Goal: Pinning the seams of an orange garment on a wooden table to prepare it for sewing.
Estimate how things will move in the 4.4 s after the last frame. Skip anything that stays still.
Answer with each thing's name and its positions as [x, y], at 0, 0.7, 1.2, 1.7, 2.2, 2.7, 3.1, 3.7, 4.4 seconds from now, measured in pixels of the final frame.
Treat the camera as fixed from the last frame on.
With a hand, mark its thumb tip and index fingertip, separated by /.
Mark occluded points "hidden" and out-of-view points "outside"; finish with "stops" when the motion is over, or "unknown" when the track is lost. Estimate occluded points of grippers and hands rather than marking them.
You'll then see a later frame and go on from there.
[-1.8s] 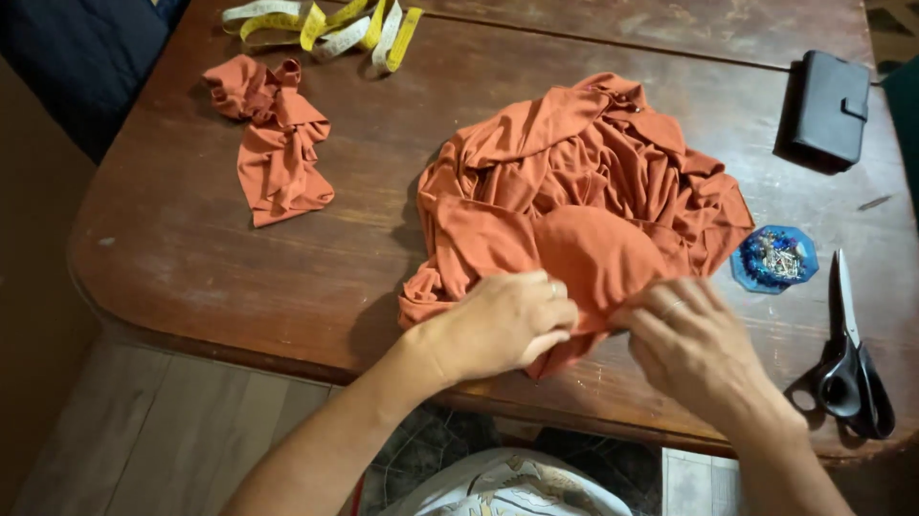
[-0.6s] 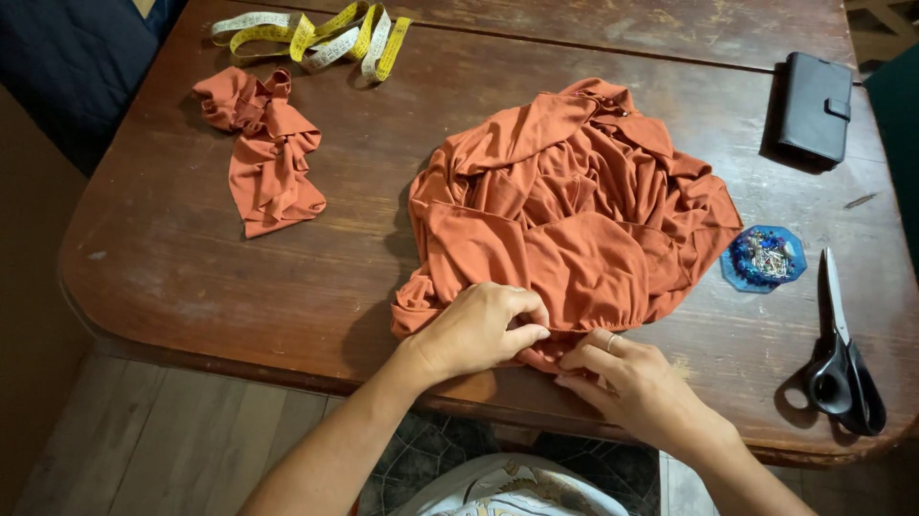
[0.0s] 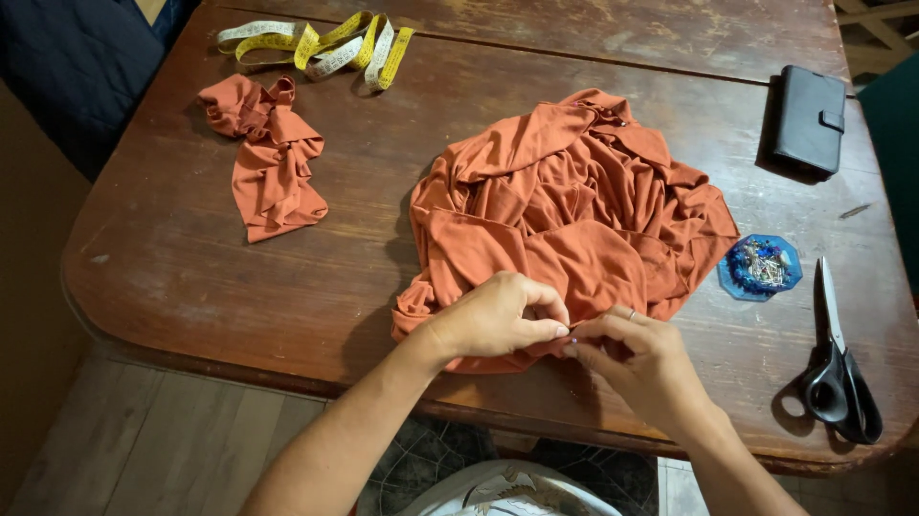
left hand: [562, 331]/[563, 335] [558, 322]/[564, 330] [552, 354]/[565, 319] [523, 333]/[541, 320] [565, 319]/[558, 302] [567, 317]/[560, 307] [564, 320]/[565, 305] stops
right hand: [568, 353]/[571, 340] [565, 343]/[578, 312] [567, 337]/[574, 319] [565, 334]/[566, 316] [567, 322]/[570, 305] [566, 330]/[561, 308] [572, 315]/[570, 303] [568, 321]/[560, 300] [570, 296]/[568, 290]

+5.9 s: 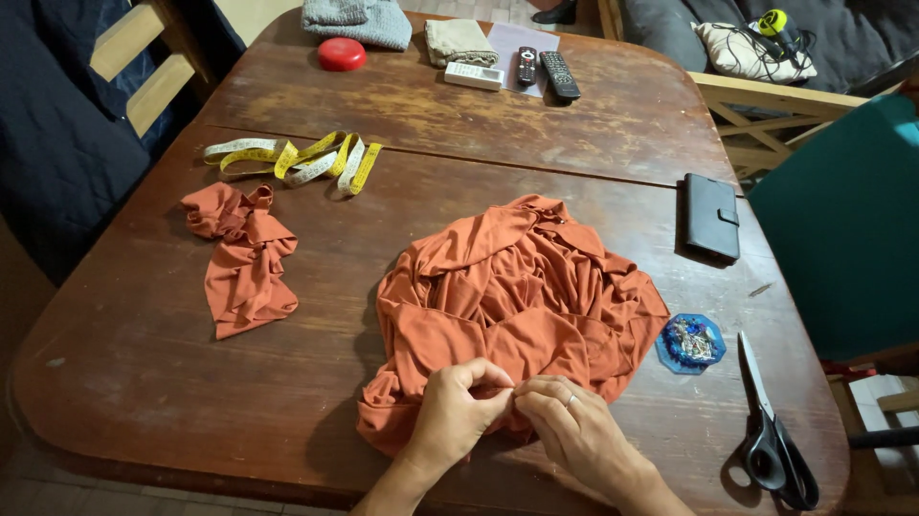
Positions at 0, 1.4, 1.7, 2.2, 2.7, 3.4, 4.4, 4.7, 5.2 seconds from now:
left hand: [512, 393]/[514, 391] [517, 403]/[515, 382] [515, 403]/[519, 383] [513, 404]/[515, 380] [511, 398]/[504, 373] [509, 391]/[502, 364] [515, 399]/[505, 369] [511, 410]/[507, 371] [506, 414]/[506, 370]
right hand: [527, 411]/[524, 401] [517, 370]/[511, 366] [523, 389]/[511, 366] [519, 389]/[510, 369] [516, 387]/[509, 373] [514, 381]/[510, 371] [513, 388]/[510, 381] [512, 384]/[510, 375] [512, 378]/[506, 373]

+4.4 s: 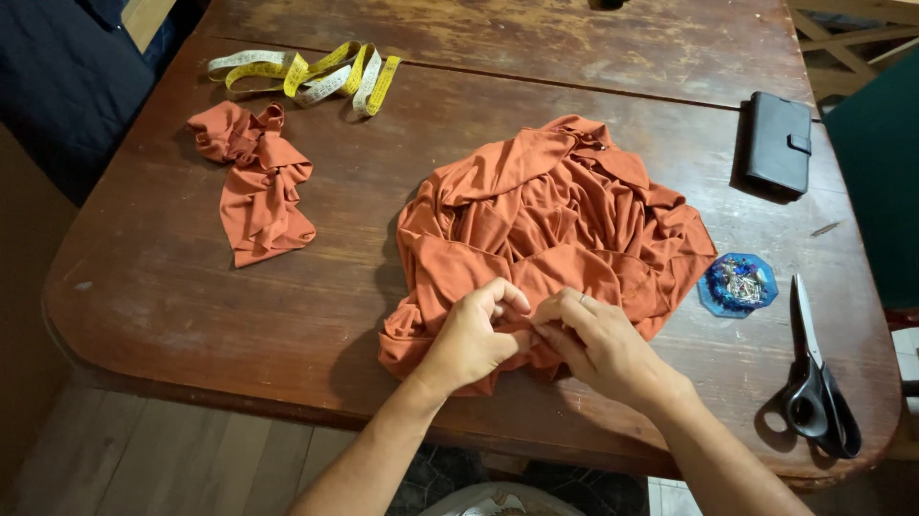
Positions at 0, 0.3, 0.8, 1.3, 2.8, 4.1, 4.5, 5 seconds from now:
left hand: [542, 338]/[532, 307] [538, 349]/[535, 310] [532, 353]/[533, 308] [531, 352]/[530, 307] [441, 300]/[446, 276] [442, 304]/[440, 281] [446, 284]/[467, 266] [438, 248]/[453, 242]
right hand: [541, 328]/[538, 320] [541, 323]/[538, 314] [541, 317]/[534, 311] [542, 320]/[533, 314] [541, 414]/[548, 379] [738, 162]/[728, 156] [723, 190]/[724, 187] [772, 185]/[776, 190]

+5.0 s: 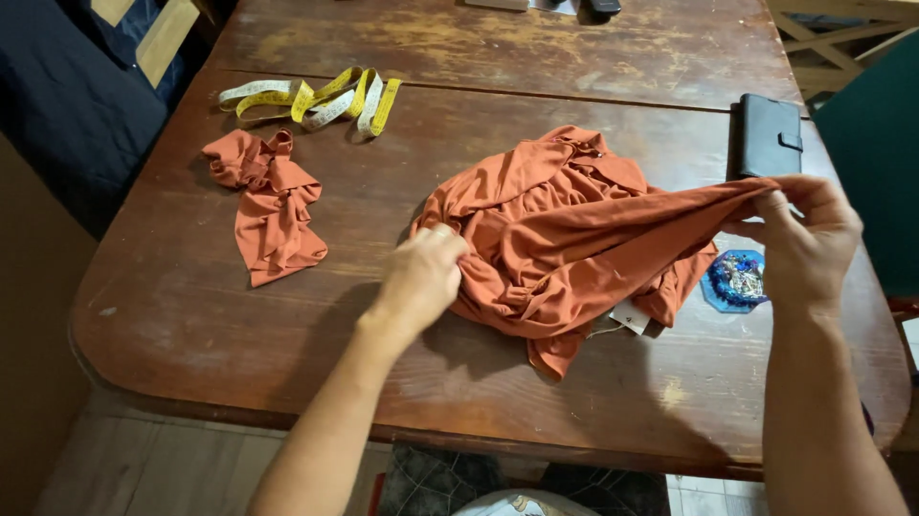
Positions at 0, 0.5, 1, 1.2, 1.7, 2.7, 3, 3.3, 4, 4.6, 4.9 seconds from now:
large orange garment: [557, 244] [564, 237] [562, 239] [558, 239] [558, 232] [586, 241] [599, 235] [576, 270] [556, 280] stops
left hand: [448, 259]/[462, 253] [417, 160]/[416, 153] [415, 258]/[443, 250] [428, 224]/[437, 214] [469, 152]/[487, 144] [550, 246]/[550, 249] [544, 162]/[556, 152] [430, 233]/[442, 223] [441, 354]/[454, 352] [379, 288]/[384, 298] [407, 317]/[425, 309]
right hand: [764, 183]/[768, 187] [802, 165]/[811, 171] [689, 251]/[692, 204] [608, 260]/[603, 224] [684, 201]/[678, 189] [715, 311]/[716, 297] [723, 297]/[727, 283] [531, 399]/[527, 379] [555, 318]/[542, 312] [742, 283]/[743, 265] [616, 346]/[601, 306]

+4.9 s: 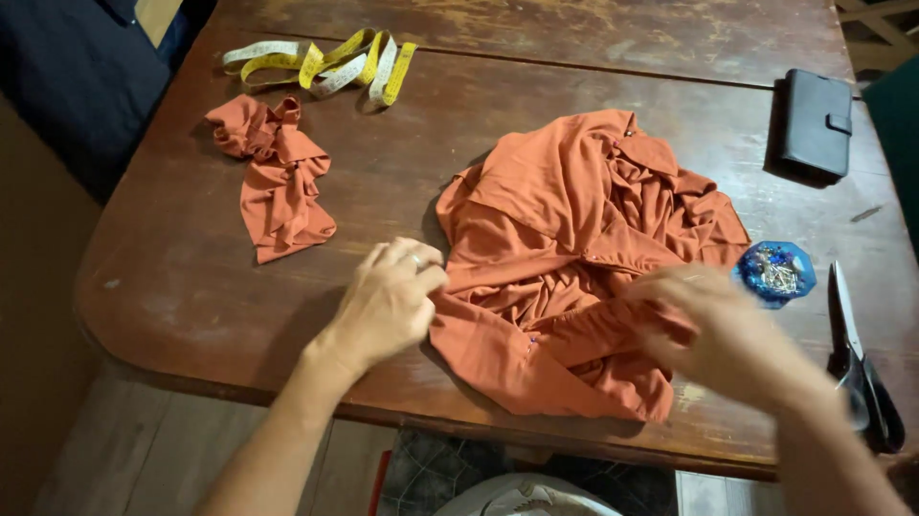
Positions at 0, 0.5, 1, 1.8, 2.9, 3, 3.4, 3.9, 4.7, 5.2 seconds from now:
large orange garment: [586, 265] [594, 262] [596, 259] [592, 251] [588, 247] [589, 244] [597, 244] [601, 243] stops
left hand: [423, 298]/[442, 290] [458, 314]/[458, 314] [478, 265]/[471, 265] [467, 235]/[466, 222] [445, 222]/[445, 213] [443, 222]/[443, 215] [439, 211]/[440, 205] [447, 201]/[442, 198] [490, 238]/[488, 231] [501, 246]/[497, 243]
right hand: [643, 335]/[628, 293] [686, 341]/[680, 337] [690, 290]/[692, 283] [683, 287]/[686, 278] [723, 325]/[717, 311] [721, 339]/[716, 324] [737, 350]/[739, 333] [773, 303]/[770, 282] [771, 279]/[806, 268] [768, 291]/[780, 292]

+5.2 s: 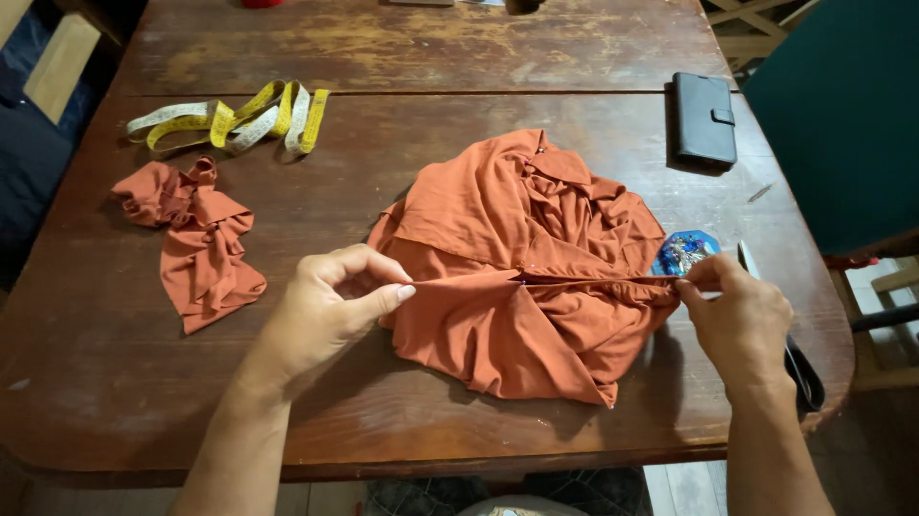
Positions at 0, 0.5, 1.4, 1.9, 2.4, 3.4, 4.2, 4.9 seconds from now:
left hand: [413, 289]/[408, 288] [442, 300]/[434, 298] [455, 333]/[450, 333] [482, 310]/[472, 307] [433, 271]/[427, 274] [434, 281]/[429, 280] [467, 255]/[466, 259] [499, 252]/[502, 254]
right hand: [681, 284]/[692, 283] [678, 257]/[697, 256] [522, 295]/[547, 304] [526, 288]/[533, 289] [525, 287]/[528, 280] [575, 294]/[581, 288] [498, 317]/[498, 306] [582, 278]/[586, 272]

